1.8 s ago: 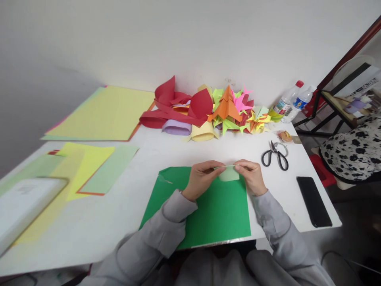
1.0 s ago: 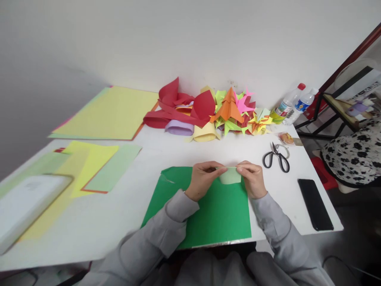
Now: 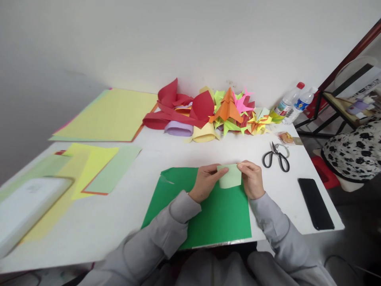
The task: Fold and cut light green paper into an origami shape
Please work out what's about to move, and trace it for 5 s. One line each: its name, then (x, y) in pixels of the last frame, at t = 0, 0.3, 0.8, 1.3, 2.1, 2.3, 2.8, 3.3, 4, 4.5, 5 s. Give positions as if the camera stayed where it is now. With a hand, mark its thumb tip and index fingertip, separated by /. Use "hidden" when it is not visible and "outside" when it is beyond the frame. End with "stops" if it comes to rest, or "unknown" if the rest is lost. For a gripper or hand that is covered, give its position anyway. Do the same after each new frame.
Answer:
small light green paper square: (230, 176) (228, 176) (227, 177) (228, 176) (232, 173) (232, 173) (234, 169) (235, 168) (228, 174) (228, 176) (228, 178)
left hand: (229, 170)/(226, 176) (226, 168)/(225, 172) (227, 168)/(223, 175) (228, 169)/(223, 175) (229, 169)/(217, 180) (228, 168)/(215, 179) (229, 169)/(221, 180) (229, 169)/(218, 179) (222, 163)/(213, 174) (222, 163)/(220, 169) (226, 166)/(224, 170)
right hand: (237, 166)/(238, 167) (238, 163)/(236, 167) (233, 167)/(234, 169) (234, 167)/(234, 170) (238, 164)/(238, 166) (238, 164)/(238, 166) (242, 161)/(242, 162) (243, 160)/(243, 162) (234, 165)/(235, 167) stops

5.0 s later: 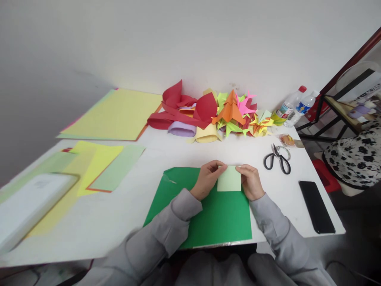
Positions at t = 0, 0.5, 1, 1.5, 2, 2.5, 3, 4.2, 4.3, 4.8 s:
left hand: (228, 166)/(226, 170) (229, 170)/(227, 172) (230, 171)/(230, 173) (230, 170)/(227, 173) (231, 171)/(226, 173) (229, 167)/(222, 172) (230, 169)/(224, 175) (224, 164)/(218, 169) (224, 164)/(218, 169) (230, 170)/(228, 172)

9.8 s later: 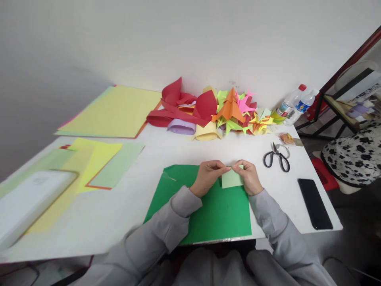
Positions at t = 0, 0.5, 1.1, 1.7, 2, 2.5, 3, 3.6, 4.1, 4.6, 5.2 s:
small light green paper square: (232, 177) (232, 176) (231, 180) (232, 178) (230, 174) (231, 170) (235, 167) (237, 167) (228, 178) (228, 183) (227, 183)
left hand: (231, 168)/(225, 173) (230, 167)/(224, 173) (232, 170)/(228, 174) (232, 168)/(224, 174) (228, 164)/(220, 170) (232, 169)/(225, 171) (237, 175)/(229, 178) (236, 175)/(231, 180) (231, 168)/(226, 175) stops
right hand: (232, 166)/(235, 169) (237, 162)/(235, 168) (230, 166)/(232, 172) (234, 163)/(237, 172) (241, 158)/(240, 168) (238, 160)/(240, 169) (242, 158)/(242, 167) (244, 158)/(241, 163) (231, 165)/(230, 169) (231, 166)/(235, 176) (230, 166)/(231, 171)

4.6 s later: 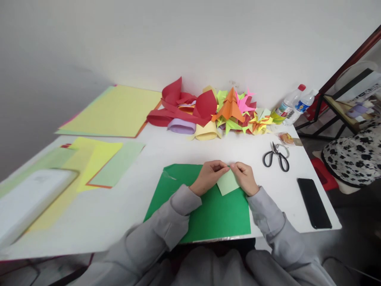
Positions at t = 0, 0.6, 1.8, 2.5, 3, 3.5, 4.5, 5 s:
small light green paper square: (227, 182) (227, 182) (229, 179) (230, 175) (229, 176) (236, 173) (239, 172) (242, 170)
left hand: (231, 168)/(228, 171) (230, 169)/(226, 172) (230, 168)/(226, 172) (229, 165)/(225, 169) (229, 166)/(223, 170) (234, 163)/(232, 168) (236, 166)/(235, 168) (239, 168)/(241, 165)
right hand: (230, 165)/(234, 175) (229, 166)/(230, 171) (230, 166)/(232, 171) (232, 163)/(233, 168) (230, 165)/(231, 168) (236, 161)/(237, 163) (238, 162)/(240, 164) (241, 161)/(243, 162)

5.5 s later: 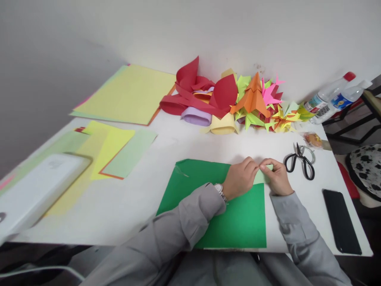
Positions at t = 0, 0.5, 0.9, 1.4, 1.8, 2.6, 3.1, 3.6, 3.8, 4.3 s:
small light green paper square: (260, 176) (256, 176) (255, 177) (253, 177) (254, 174) (252, 179) (253, 177) (252, 180) (255, 182) (258, 176)
left hand: (258, 169)/(257, 171) (258, 166)/(246, 169) (258, 166)/(248, 170) (256, 165)/(246, 169) (254, 162)/(243, 169) (254, 167)/(252, 171) (255, 165)/(251, 169) (254, 168)/(252, 171) stops

